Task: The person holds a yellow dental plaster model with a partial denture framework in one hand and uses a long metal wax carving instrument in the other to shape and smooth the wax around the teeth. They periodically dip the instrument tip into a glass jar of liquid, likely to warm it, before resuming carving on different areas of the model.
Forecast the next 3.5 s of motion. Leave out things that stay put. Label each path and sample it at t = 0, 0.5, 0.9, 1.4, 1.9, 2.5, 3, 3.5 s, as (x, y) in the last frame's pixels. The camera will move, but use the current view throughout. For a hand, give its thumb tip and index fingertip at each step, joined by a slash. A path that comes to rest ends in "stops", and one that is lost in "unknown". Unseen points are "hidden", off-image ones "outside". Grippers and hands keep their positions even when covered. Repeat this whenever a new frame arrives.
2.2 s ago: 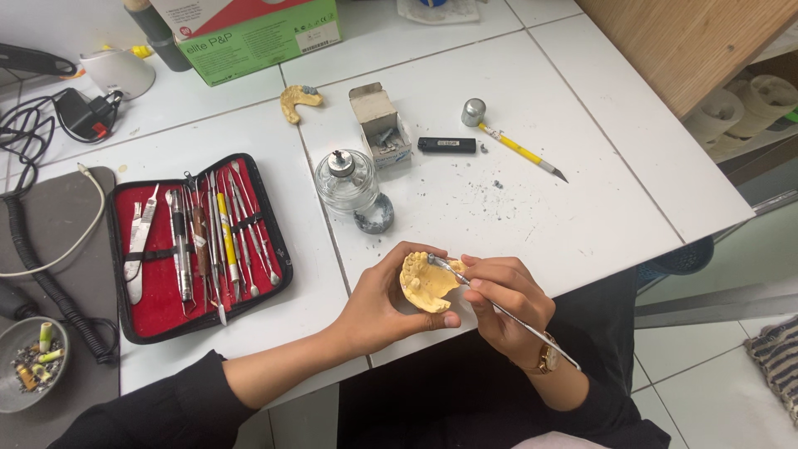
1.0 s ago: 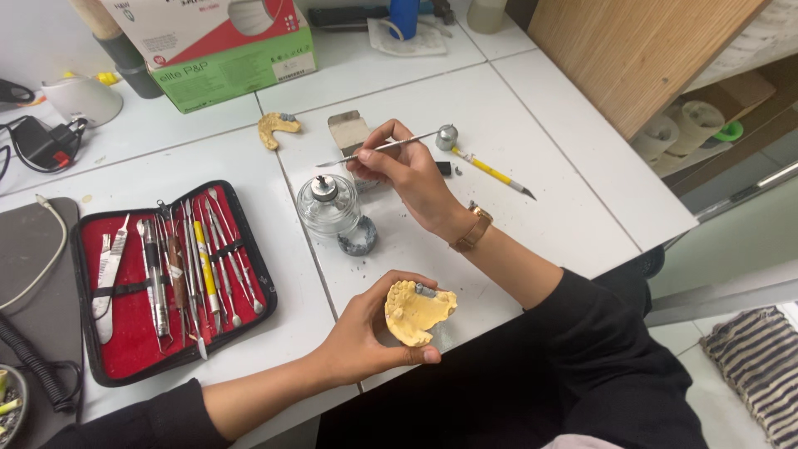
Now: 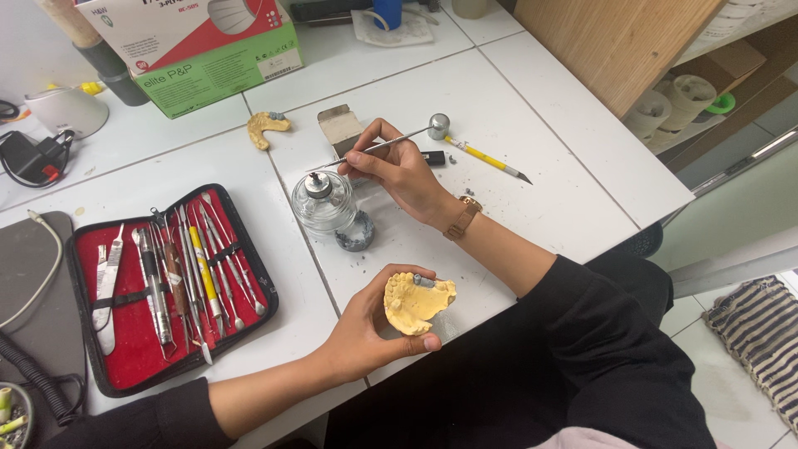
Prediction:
long metal wax carving instrument: (372, 148) (480, 211) (512, 316) (503, 337) stops
left hand: (437, 344)/(432, 280) (440, 349)/(437, 277) (443, 354)/(439, 280) stops
right hand: (343, 149)/(352, 141) (467, 213)/(468, 214) (476, 301)/(500, 297) (460, 313)/(486, 312) (459, 313)/(488, 314) (458, 313)/(483, 314) stops

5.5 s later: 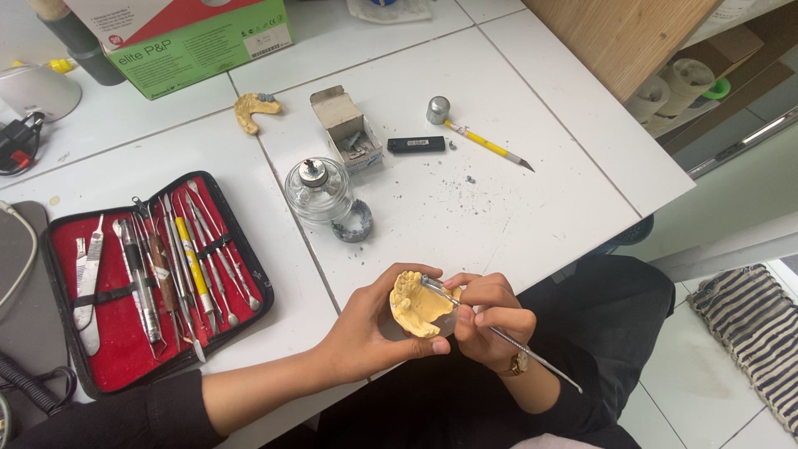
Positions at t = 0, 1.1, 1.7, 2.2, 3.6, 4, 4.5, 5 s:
long metal wax carving instrument: (501, 333) (503, 332) (503, 329) (502, 329) (483, 152) (372, 128) stops
left hand: (446, 353)/(439, 278) (446, 351)/(439, 278) (446, 349)/(439, 276) (446, 349)/(439, 275) (445, 333)/(435, 267) (443, 339)/(436, 270) stops
right hand: (461, 306)/(486, 308) (463, 304)/(489, 306) (461, 301)/(489, 304) (462, 301)/(488, 304) (451, 172)/(463, 159) (355, 132)/(360, 126) (349, 140)/(354, 127) (342, 131)/(353, 134)

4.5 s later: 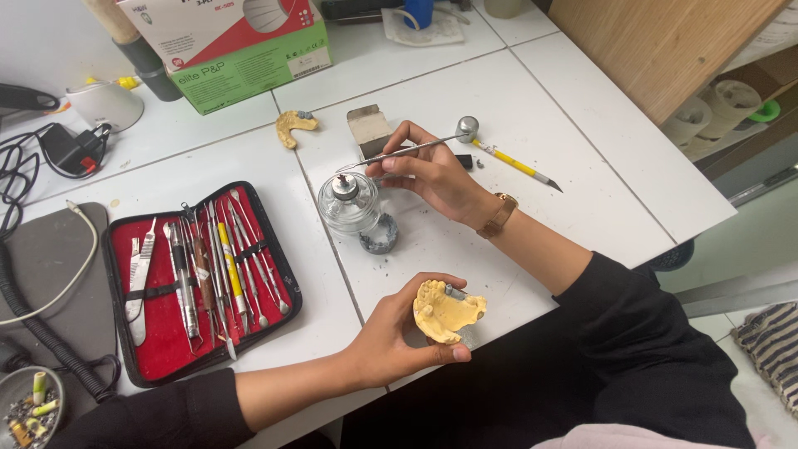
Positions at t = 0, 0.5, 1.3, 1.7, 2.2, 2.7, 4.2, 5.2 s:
yellow dental plaster model with full palate: (445, 311) (443, 312) (443, 310) (443, 311) (444, 309) (442, 306) (432, 295) (433, 301)
long metal wax carving instrument: (399, 152) (403, 151) (398, 154) (398, 154) (401, 153) (399, 155) (532, 280) (524, 344)
left hand: (466, 357)/(461, 289) (462, 359)/(458, 291) (464, 357)/(460, 290) (463, 359)/(460, 291) (464, 354)/(461, 288) (464, 349)/(459, 286) (437, 314)/(428, 271) (428, 307)/(451, 258)
right hand: (380, 159)/(385, 147) (374, 150)/(384, 153) (370, 154)/(375, 149) (370, 155)/(375, 152) (371, 157)/(377, 156) (374, 158)/(378, 159) (500, 275)/(514, 267) (483, 315)/(498, 320)

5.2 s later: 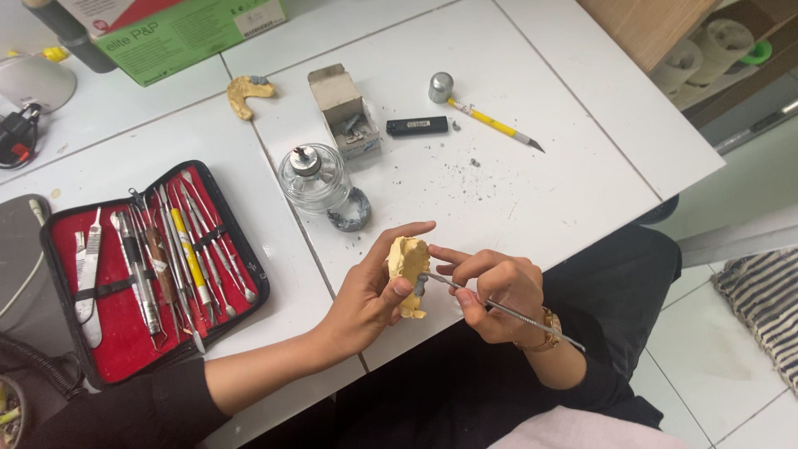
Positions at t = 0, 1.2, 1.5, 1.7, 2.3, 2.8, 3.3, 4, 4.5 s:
yellow dental plaster model with full palate: (409, 273) (405, 272) (410, 275) (410, 275) (411, 274) (418, 278) (421, 266) (426, 262) (424, 257)
long metal wax carving instrument: (505, 309) (491, 309) (490, 311) (489, 313) (492, 308) (510, 315) (511, 306) (514, 299) (514, 295)
left hand: (401, 282)/(428, 227) (383, 287)/(422, 218) (394, 283)/(427, 223) (401, 291)/(424, 221) (417, 289)/(420, 218) (421, 302)/(426, 221) (425, 281)/(429, 209) (430, 276)/(433, 204) (424, 273)/(430, 202)
right hand: (463, 283)/(479, 287) (460, 291)/(476, 294) (459, 294)/(477, 296) (457, 295)/(478, 297) (462, 290)/(481, 294) (466, 294)/(485, 299) (465, 286)/(486, 288) (469, 280)/(488, 283) (470, 279)/(490, 276)

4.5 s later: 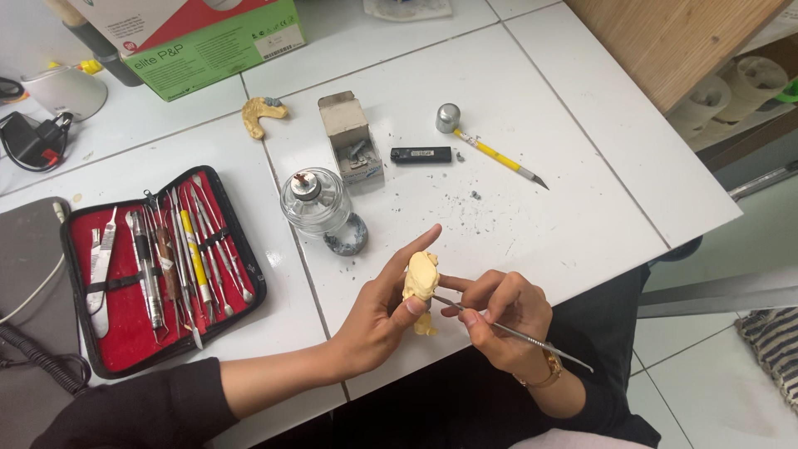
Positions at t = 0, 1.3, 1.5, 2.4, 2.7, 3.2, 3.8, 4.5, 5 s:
yellow dental plaster model with full palate: (421, 287) (416, 270) (421, 266) (426, 276) stops
long metal wax carving instrument: (511, 332) (508, 313) (514, 308) (515, 321) stops
left hand: (418, 305)/(433, 231) (408, 276)/(414, 219) (413, 270)/(422, 214) (419, 282)/(434, 229) (419, 280)/(434, 227) (417, 277)/(432, 226) (419, 279)/(438, 226) stops
right hand: (468, 310)/(489, 309) (462, 291)/(480, 293) (470, 284)/(487, 288) (467, 298)/(486, 303) (467, 299)/(484, 304) (469, 297)/(487, 301) (472, 294)/(489, 298) stops

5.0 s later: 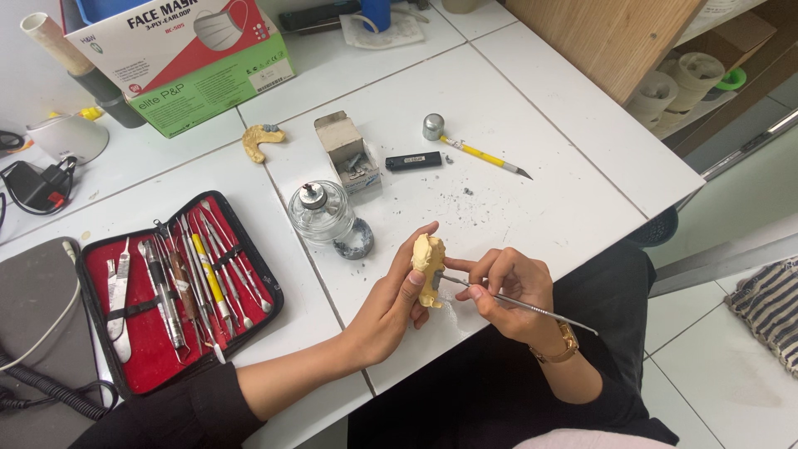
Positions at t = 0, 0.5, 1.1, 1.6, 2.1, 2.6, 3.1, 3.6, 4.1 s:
left hand: (418, 268)/(433, 227) (418, 267)/(433, 225) (436, 278)/(440, 226) stops

